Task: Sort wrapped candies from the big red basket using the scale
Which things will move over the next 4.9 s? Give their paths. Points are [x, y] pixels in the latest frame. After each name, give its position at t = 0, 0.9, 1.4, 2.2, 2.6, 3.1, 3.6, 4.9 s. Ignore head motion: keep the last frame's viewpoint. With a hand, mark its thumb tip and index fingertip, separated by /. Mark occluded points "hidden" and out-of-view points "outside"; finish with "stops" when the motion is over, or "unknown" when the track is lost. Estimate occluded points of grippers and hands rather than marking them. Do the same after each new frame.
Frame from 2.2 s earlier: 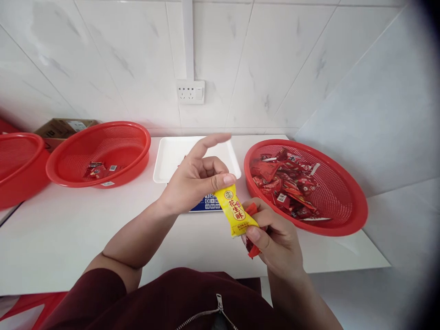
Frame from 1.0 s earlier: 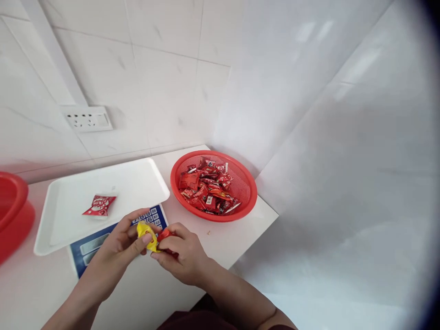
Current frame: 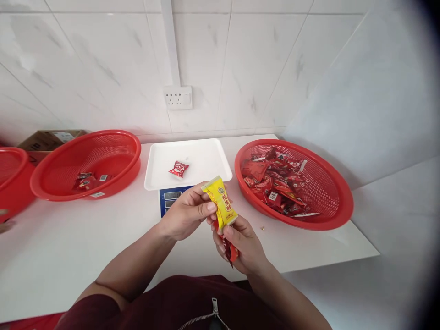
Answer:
yellow wrapped candy: [221, 202] [210, 201] [214, 208] [216, 204] [227, 208] [221, 200] [191, 167] [193, 166]
small orange-red candy: [232, 252] [235, 206] [233, 244] [231, 251] [238, 251] [233, 246] [229, 230] [212, 209]
left hand: [218, 204]/[226, 191] [208, 207]/[204, 173] [207, 218]/[204, 162] [197, 178]/[194, 194] [200, 198]/[204, 193] [203, 188]/[207, 183] [192, 163]/[193, 155] [228, 219]/[224, 209]
right hand: [225, 227]/[216, 227] [223, 218]/[220, 216] [224, 225]/[218, 230] [219, 228]/[212, 239] [230, 229]/[221, 236] [224, 221]/[217, 229] [227, 207]/[216, 210] [228, 194]/[225, 175]

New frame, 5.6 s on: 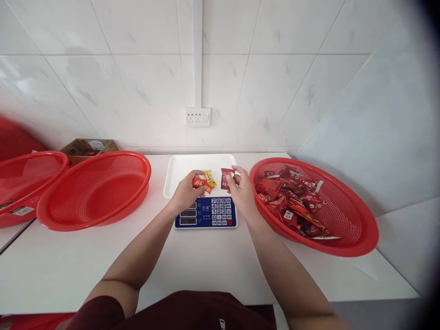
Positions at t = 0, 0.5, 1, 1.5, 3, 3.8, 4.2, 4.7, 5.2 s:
small orange-red candy: hidden hidden hidden hidden [300, 191] [218, 181] stops
left hand: [208, 187]/[205, 175] [196, 185]/[201, 176] [202, 174]/[199, 162] [207, 255]/[210, 256] [218, 251]/[221, 251] [215, 253]/[221, 253] [218, 254]/[223, 252] [219, 252]/[223, 253] [186, 182]/[200, 176]
right hand: [227, 175]/[229, 167] [223, 173]/[226, 159] [238, 194]/[238, 181] [295, 228]/[293, 220] [304, 195]/[307, 201] [224, 194]/[220, 187] [226, 245]/[231, 258] [224, 247]/[226, 258] [204, 255]/[202, 259]

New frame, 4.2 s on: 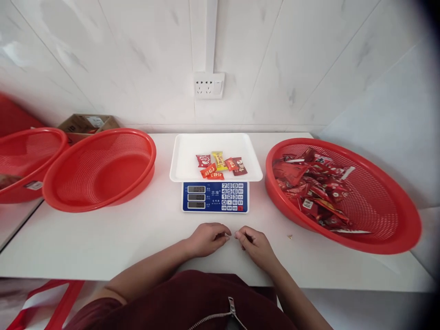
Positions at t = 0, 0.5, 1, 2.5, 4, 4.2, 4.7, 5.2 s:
yellow wrapped candy: [219, 160] [219, 160] [219, 160] [219, 160] [219, 160] [216, 159] [148, 144] [134, 175]
red candy with white lettering: [203, 160] [203, 160] [202, 161] [95, 186] stops
small orange-red candy: [208, 171] [208, 171] [208, 171] [199, 160] [91, 174] stops
maroon candy packet: [239, 166] [239, 166] [239, 166] [239, 166] [239, 166] [237, 165] [234, 167] [227, 164]
small orange-red candy: [230, 164] [230, 164] [230, 164] [230, 164] [230, 164] [229, 165] [228, 164] [217, 162]
left hand: [227, 238]/[231, 237] [229, 238]/[232, 238] [193, 165]/[209, 158] [196, 162]/[199, 159] [179, 160]/[182, 156] [211, 165]/[218, 157] [147, 148]/[147, 140] [216, 166]/[218, 163]
right hand: [236, 231]/[241, 244] [233, 232]/[234, 242] [213, 240]/[210, 243] [211, 238]/[207, 237] [225, 204]/[219, 202] [234, 167]/[231, 161] [229, 170]/[228, 163] [221, 165]/[217, 161]

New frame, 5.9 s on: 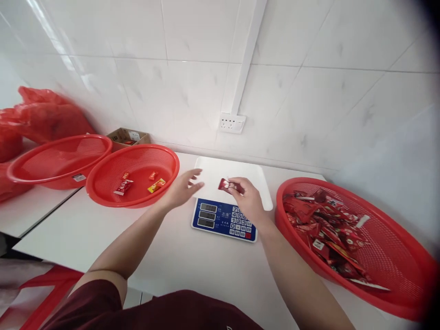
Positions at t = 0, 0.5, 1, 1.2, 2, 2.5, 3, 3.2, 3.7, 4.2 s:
maroon candy packet: [230, 186] [196, 184] [162, 181] stops
red polka-dot candy: hidden hidden hidden hidden [323, 194] [303, 204] [295, 193] [292, 193] [240, 182] [224, 181]
red and white floral packet: hidden hidden hidden hidden [330, 222] [331, 251] [344, 251] [342, 247] [334, 236] [344, 232]
red packet with checkered edge: hidden hidden hidden hidden [308, 208] [301, 235] [308, 234] [309, 232] [308, 222] hidden
right hand: [232, 188]/[229, 181] [273, 206]/[266, 202] [326, 231]/[323, 216] [330, 221]/[329, 213] [320, 212]/[316, 212] [325, 246]/[318, 250] [341, 244]/[321, 245] [341, 242]/[319, 241] [330, 229]/[319, 234] [338, 223]/[330, 221]

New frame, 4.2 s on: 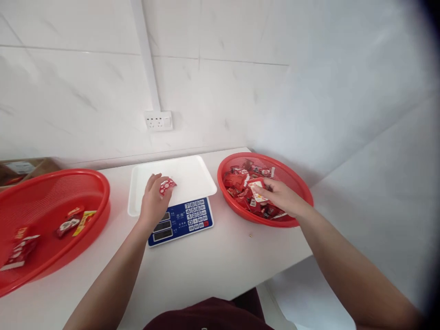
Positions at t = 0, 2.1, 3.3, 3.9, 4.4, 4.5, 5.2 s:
red and white floral packet: [258, 191] hidden hidden [226, 183] [242, 183] [243, 185] [254, 187]
red and black foil candy: hidden hidden hidden [218, 197] [215, 204] [217, 206] [218, 211]
shiny red foil candy: hidden hidden hidden [237, 220] [238, 229] [240, 230] [247, 232]
left hand: [171, 188]/[171, 180] [218, 259]/[225, 260] [218, 258]/[224, 260] [212, 194]/[214, 191] [210, 211]/[211, 194] [210, 214]/[209, 196] [217, 224]/[203, 215]

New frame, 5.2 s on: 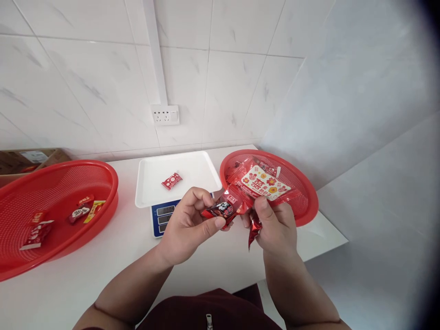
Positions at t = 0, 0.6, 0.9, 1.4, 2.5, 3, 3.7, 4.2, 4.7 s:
red and white floral packet: [263, 183] [257, 183] [259, 184] [264, 185] [265, 179] [277, 183] [284, 181] [278, 184] [289, 191]
red and black foil candy: [225, 206] [224, 206] [225, 207] [231, 217] [236, 208] [240, 211] [243, 208] [233, 197] [236, 208]
shiny red foil candy: [254, 228] [251, 227] [252, 226] [255, 228] [258, 222] [265, 226] [270, 228] [266, 232] [271, 236]
left hand: [224, 219]/[210, 209] [224, 219]/[210, 209] [223, 218]/[213, 206] [206, 200]/[230, 216] [217, 220]/[213, 218] [219, 216]/[214, 215] [224, 214]/[222, 210] [234, 217]/[235, 216] [232, 226]/[239, 235]
right hand: [257, 197]/[247, 219] [251, 195]/[247, 217] [252, 194]/[250, 217] [254, 196]/[254, 219] [261, 189]/[256, 207] [271, 191]/[267, 216] [277, 190]/[270, 215] [272, 197]/[258, 205] [281, 204]/[265, 211]

